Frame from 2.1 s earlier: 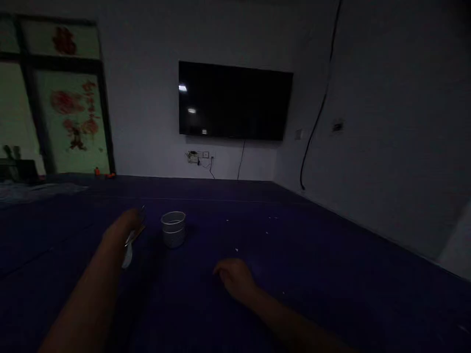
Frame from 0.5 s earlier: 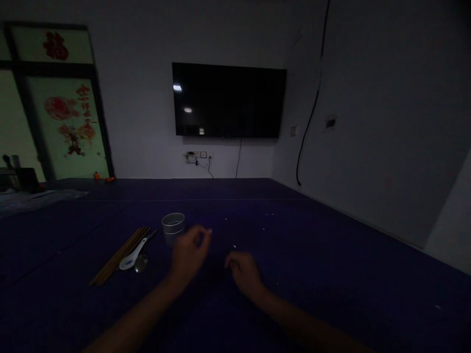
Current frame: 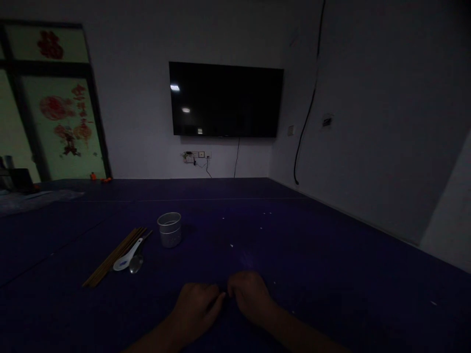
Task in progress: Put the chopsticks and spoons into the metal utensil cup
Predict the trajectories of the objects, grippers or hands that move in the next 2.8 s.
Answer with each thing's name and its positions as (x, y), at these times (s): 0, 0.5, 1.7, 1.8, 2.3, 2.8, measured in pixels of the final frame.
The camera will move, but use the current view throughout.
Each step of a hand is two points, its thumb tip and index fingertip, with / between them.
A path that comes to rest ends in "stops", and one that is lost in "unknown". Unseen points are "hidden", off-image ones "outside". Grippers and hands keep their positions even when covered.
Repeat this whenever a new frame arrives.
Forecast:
left hand: (221, 294)/(217, 307) (207, 269)/(212, 265) (216, 292)/(210, 299) (216, 294)/(209, 303) (216, 292)/(208, 301) (213, 286)/(205, 295)

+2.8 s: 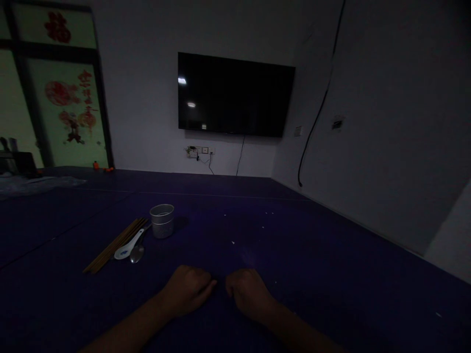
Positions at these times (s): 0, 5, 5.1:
bunch of wooden chopsticks: (115, 246) (107, 242) (105, 237)
left hand: (213, 282)/(204, 289) (125, 241)/(122, 241) unknown

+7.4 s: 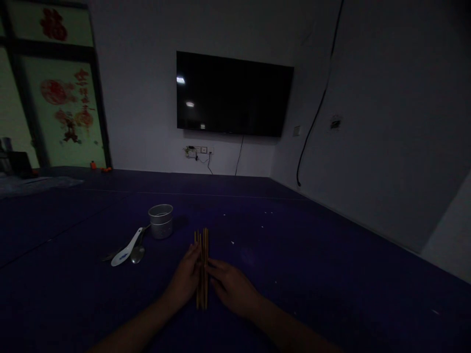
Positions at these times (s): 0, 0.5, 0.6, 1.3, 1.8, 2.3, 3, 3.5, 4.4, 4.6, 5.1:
left hand: (200, 262)/(205, 246) (201, 262)/(206, 251) (202, 262)/(206, 252) (202, 262)/(205, 253) (199, 261)/(205, 253) (198, 260)/(202, 253) (199, 266)/(199, 269) stops
right hand: (213, 282)/(197, 268) (212, 283)/(195, 268) (212, 283)/(195, 268) (213, 283)/(196, 270) (213, 283)/(196, 273) (213, 283)/(197, 273) (213, 283)/(197, 274) (212, 283)/(198, 278) (212, 283)/(196, 274) stops

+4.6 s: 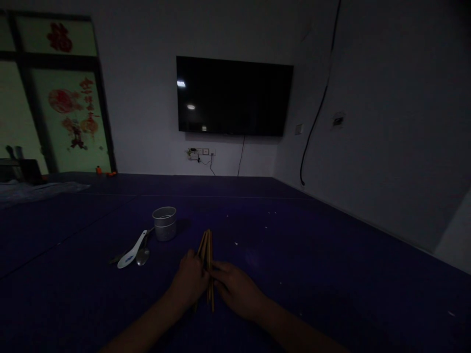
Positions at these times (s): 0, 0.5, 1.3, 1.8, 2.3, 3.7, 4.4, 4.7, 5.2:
left hand: (203, 272)/(203, 270) (200, 268)/(203, 272) (211, 266)/(220, 258) (198, 254)/(201, 237) (199, 263)/(208, 246) (215, 271)/(219, 261) (215, 275)/(216, 257) (212, 269)/(215, 257) (207, 268)/(217, 258)
right hand: (217, 284)/(200, 275) (216, 285)/(200, 276) (215, 287)/(213, 258) (222, 268)/(215, 266) (224, 274)/(210, 268) (214, 284)/(207, 272) (216, 277)/(208, 275) (216, 277)/(208, 276) (214, 284)/(206, 268)

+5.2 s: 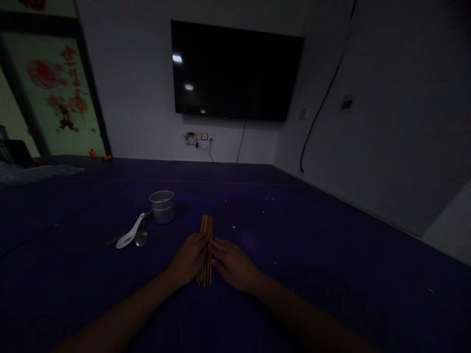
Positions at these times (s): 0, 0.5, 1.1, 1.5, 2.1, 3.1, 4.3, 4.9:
white ceramic spoon: (130, 233) (130, 233) (130, 233) (130, 233) (130, 233) (130, 233) (141, 222) (197, 234)
left hand: (206, 249)/(214, 240) (206, 248)/(211, 238) (205, 248)/(209, 236) (204, 246)/(208, 236) (204, 246)/(208, 236) (178, 227)/(173, 231) (139, 228)/(137, 232) (194, 237)/(192, 242)
right hand: (212, 263)/(204, 249) (210, 262)/(206, 250) (209, 267)/(204, 250) (208, 270)/(204, 248) (208, 270)/(203, 248) (214, 258)/(214, 265) (210, 266)/(218, 273) (211, 260)/(213, 265)

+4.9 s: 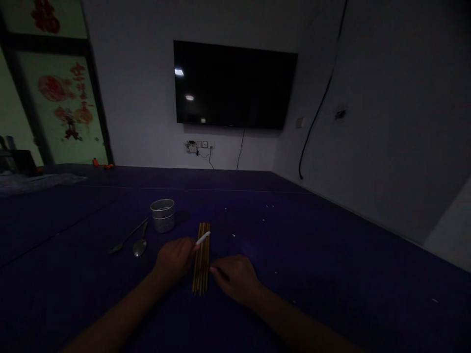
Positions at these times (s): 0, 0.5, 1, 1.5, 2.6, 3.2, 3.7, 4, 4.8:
white ceramic spoon: (197, 243) (205, 254) (207, 258) (212, 255) stops
left hand: (194, 246)/(192, 252) (206, 249)/(207, 258) (205, 245)/(205, 251) (208, 251)/(214, 247) (208, 261)/(215, 254) (208, 261)/(215, 254) (208, 262)/(214, 255) (208, 261)/(214, 255) (183, 235)/(179, 242)
right hand: (211, 270)/(213, 275) (208, 278)/(207, 249) (207, 287)/(202, 254) (208, 277)/(209, 246) (212, 269)/(212, 247) (216, 265)/(211, 250) (214, 264)/(211, 251) (213, 263)/(211, 250) (216, 260)/(211, 256)

